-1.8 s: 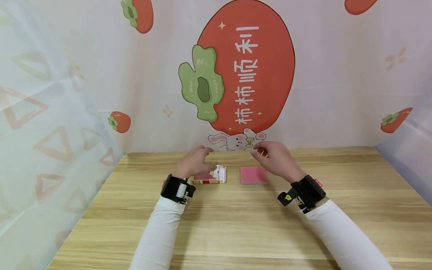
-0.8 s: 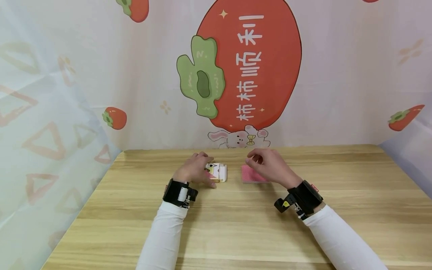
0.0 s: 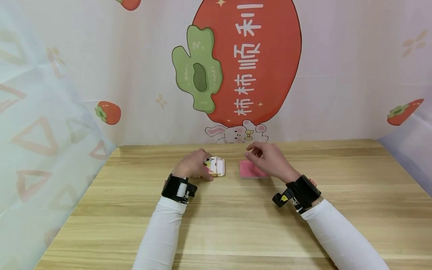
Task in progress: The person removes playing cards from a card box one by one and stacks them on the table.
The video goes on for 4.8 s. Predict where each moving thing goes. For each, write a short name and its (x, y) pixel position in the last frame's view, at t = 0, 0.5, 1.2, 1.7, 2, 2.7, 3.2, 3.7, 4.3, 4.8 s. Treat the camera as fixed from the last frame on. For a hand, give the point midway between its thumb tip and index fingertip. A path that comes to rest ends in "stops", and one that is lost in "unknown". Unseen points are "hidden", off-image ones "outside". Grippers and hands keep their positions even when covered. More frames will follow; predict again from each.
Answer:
open playing card box: (213, 167) (216, 162) (219, 163) (221, 164) (222, 164) (227, 165) (224, 164) (220, 161) (224, 164) (224, 164)
left hand: (209, 169) (213, 165) (219, 166) (221, 167) (221, 167) (224, 168) (221, 166) (218, 165) (222, 168) (222, 168)
right hand: (243, 154) (235, 161) (225, 167) (227, 167) (227, 167) (232, 169) (232, 167) (240, 163) (232, 168) (233, 168)

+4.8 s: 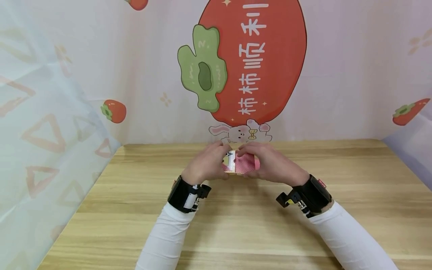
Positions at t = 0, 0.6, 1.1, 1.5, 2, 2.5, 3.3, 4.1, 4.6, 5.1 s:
open playing card box: (229, 162) (228, 162) (227, 162) (225, 161) (222, 159) (216, 155) stops
red-backed playing card: (245, 164) (245, 164) (245, 164) (244, 162) (255, 157) (259, 159) (257, 164) (257, 166) stops
left hand: (226, 166) (226, 166) (226, 166) (222, 165) (216, 163) (210, 160) stops
right hand: (237, 167) (239, 171) (239, 171) (243, 171) (254, 163) (256, 164) (255, 170) (254, 173) stops

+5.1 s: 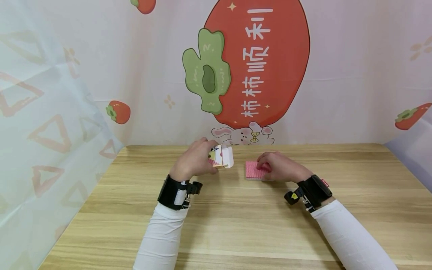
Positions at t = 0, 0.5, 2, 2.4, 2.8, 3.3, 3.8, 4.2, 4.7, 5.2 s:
open playing card box: (219, 156) (220, 156) (221, 159) (222, 158) (222, 159) (222, 159) (225, 159) (230, 162) (233, 163) (236, 164)
left hand: (214, 160) (214, 160) (216, 161) (216, 162) (216, 162) (217, 163) (221, 163) (226, 164) (231, 166) (233, 168)
right hand: (256, 176) (256, 176) (256, 176) (256, 175) (256, 174) (256, 171) (245, 158) (238, 163) (238, 167) (240, 167)

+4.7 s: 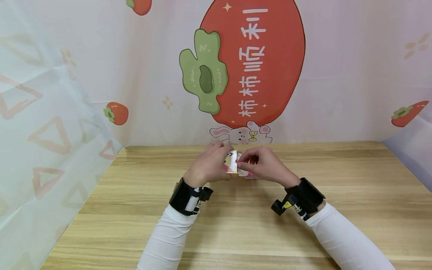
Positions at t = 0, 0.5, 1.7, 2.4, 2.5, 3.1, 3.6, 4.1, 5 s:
open playing card box: (231, 163) (233, 163) (231, 163) (227, 161) (227, 161) (222, 158) (221, 158) (223, 160) (226, 162)
right hand: (236, 166) (238, 167) (238, 168) (241, 165) (242, 165) (246, 161) (246, 161) (246, 150) (238, 165)

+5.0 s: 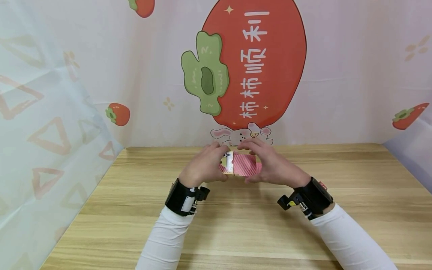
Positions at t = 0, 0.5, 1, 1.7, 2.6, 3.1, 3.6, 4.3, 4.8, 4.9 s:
open playing card box: (227, 163) (226, 163) (227, 163) (228, 164) (224, 161) (224, 161) (222, 160) (219, 157) stops
red-backed playing card: (244, 165) (245, 165) (244, 165) (245, 166) (244, 163) (249, 162) (257, 157) (259, 160) (259, 163) (259, 163)
left hand: (225, 167) (225, 167) (226, 167) (226, 167) (224, 165) (222, 165) (216, 163) stops
right hand: (239, 166) (238, 167) (238, 168) (238, 168) (240, 172) (249, 170) (256, 164) (258, 167) stops

